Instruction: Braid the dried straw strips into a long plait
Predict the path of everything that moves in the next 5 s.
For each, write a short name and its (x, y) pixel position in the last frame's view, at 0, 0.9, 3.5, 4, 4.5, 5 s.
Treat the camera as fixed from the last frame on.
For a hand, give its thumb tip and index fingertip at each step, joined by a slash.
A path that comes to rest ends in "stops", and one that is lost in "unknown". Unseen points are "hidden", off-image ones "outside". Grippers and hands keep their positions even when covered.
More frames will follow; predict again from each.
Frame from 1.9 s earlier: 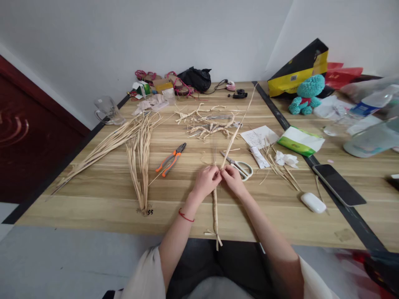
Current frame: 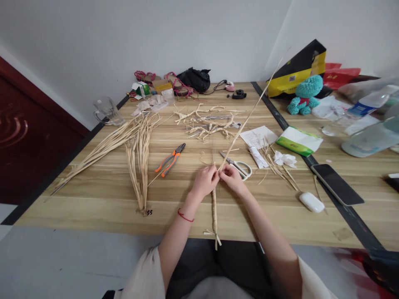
long dried straw strip: (243, 128) (244, 126) (224, 137) (226, 129) (231, 123) (232, 123)

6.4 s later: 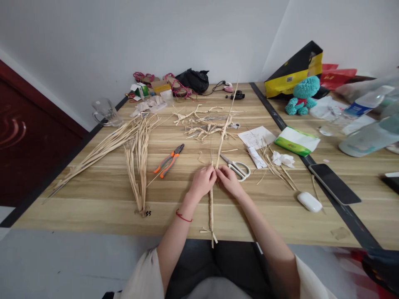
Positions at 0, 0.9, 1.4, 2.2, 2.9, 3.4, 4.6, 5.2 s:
long dried straw strip: (225, 130) (221, 131) (224, 129) (216, 130) (212, 131) (213, 129) (243, 139) (239, 132)
right hand: (216, 170)/(215, 173) (215, 172)/(214, 170) (215, 173)/(213, 169) (214, 175)/(212, 171) (214, 176)/(211, 172) (214, 175)/(213, 174) (221, 166)/(219, 166) (220, 168)/(218, 168)

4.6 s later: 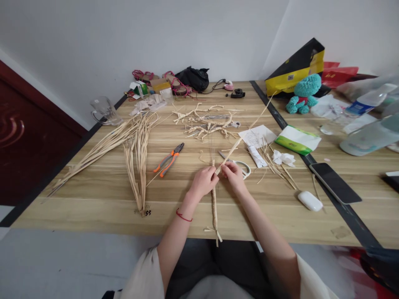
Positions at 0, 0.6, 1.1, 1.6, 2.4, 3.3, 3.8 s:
long dried straw strip: (243, 138) (239, 130) (239, 129) (236, 133) (237, 131) (239, 133) (246, 151)
right hand: (222, 166)/(220, 166) (220, 167)/(219, 168) (218, 170)/(218, 168) (219, 168)/(219, 169) (217, 171)/(218, 167) (221, 166)/(222, 165) (234, 161)/(234, 160)

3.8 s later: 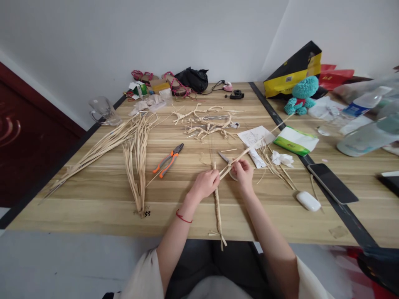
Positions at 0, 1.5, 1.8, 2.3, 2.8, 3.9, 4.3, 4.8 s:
long dried straw strip: (246, 152) (242, 160) (204, 141) (221, 162) (214, 160) (193, 179) (194, 174) (194, 169)
left hand: (217, 177)/(217, 181) (195, 164)/(197, 168) (202, 166)/(204, 171) (199, 167)/(203, 167) (196, 165)/(194, 160) (214, 171)/(212, 171) (206, 166)/(208, 167) (201, 163)/(203, 162)
right hand: (234, 161)/(234, 161) (290, 163)/(289, 166) (244, 158)/(246, 157) (251, 154)/(249, 154) (251, 155)/(246, 158) (220, 168)/(221, 164) (234, 166)/(236, 162) (227, 169)/(231, 161)

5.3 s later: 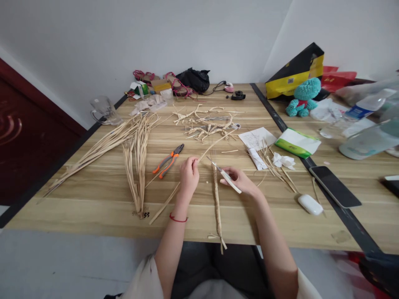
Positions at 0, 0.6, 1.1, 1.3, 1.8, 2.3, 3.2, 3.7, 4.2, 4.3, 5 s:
long dried straw strip: (191, 169) (193, 173) (178, 187) stops
white-handled scissors: (227, 177) (227, 176) (227, 172) (229, 168) (231, 169) (232, 174) stops
thin straw offcut: hidden hidden hidden hidden (230, 139) (230, 139) (230, 139) (230, 139) (228, 142) (223, 142) (219, 147)
left hand: (196, 162)/(199, 161) (201, 165)/(205, 165) (201, 166)/(205, 165) (202, 166)/(205, 165) (202, 166)/(206, 166) (203, 167)/(207, 167) (204, 167)/(208, 168) (205, 168)/(208, 168) (205, 168)/(208, 168) stops
right hand: (220, 182)/(220, 173) (220, 179)/(220, 175) (224, 173)/(225, 170) (229, 172)/(229, 164) (233, 172)/(232, 165) (230, 154)/(221, 145) (239, 162)/(236, 159) (243, 156)/(241, 154) (230, 145)/(228, 145) (226, 146)/(224, 144) (224, 150)/(222, 150)

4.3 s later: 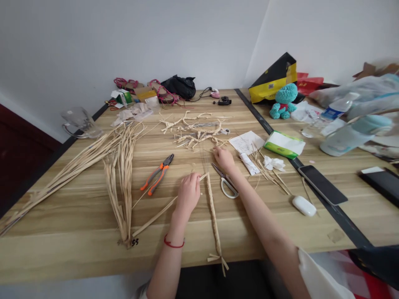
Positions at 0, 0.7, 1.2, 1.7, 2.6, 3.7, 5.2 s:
long dried straw strip: (171, 203) (172, 203) (172, 204) (172, 204) (174, 206) (179, 189) (201, 161)
dried straw strip: hidden hidden hidden hidden hidden (211, 173) (211, 162)
thin straw offcut: (215, 149) (211, 155) (224, 157) (218, 159) (262, 153) hidden hidden
right hand: (218, 153)/(216, 151) (217, 157)/(215, 157) (228, 160)/(226, 160) (227, 165)/(226, 164) (265, 154)/(262, 151) (215, 174)/(216, 172) (207, 181)/(206, 178)

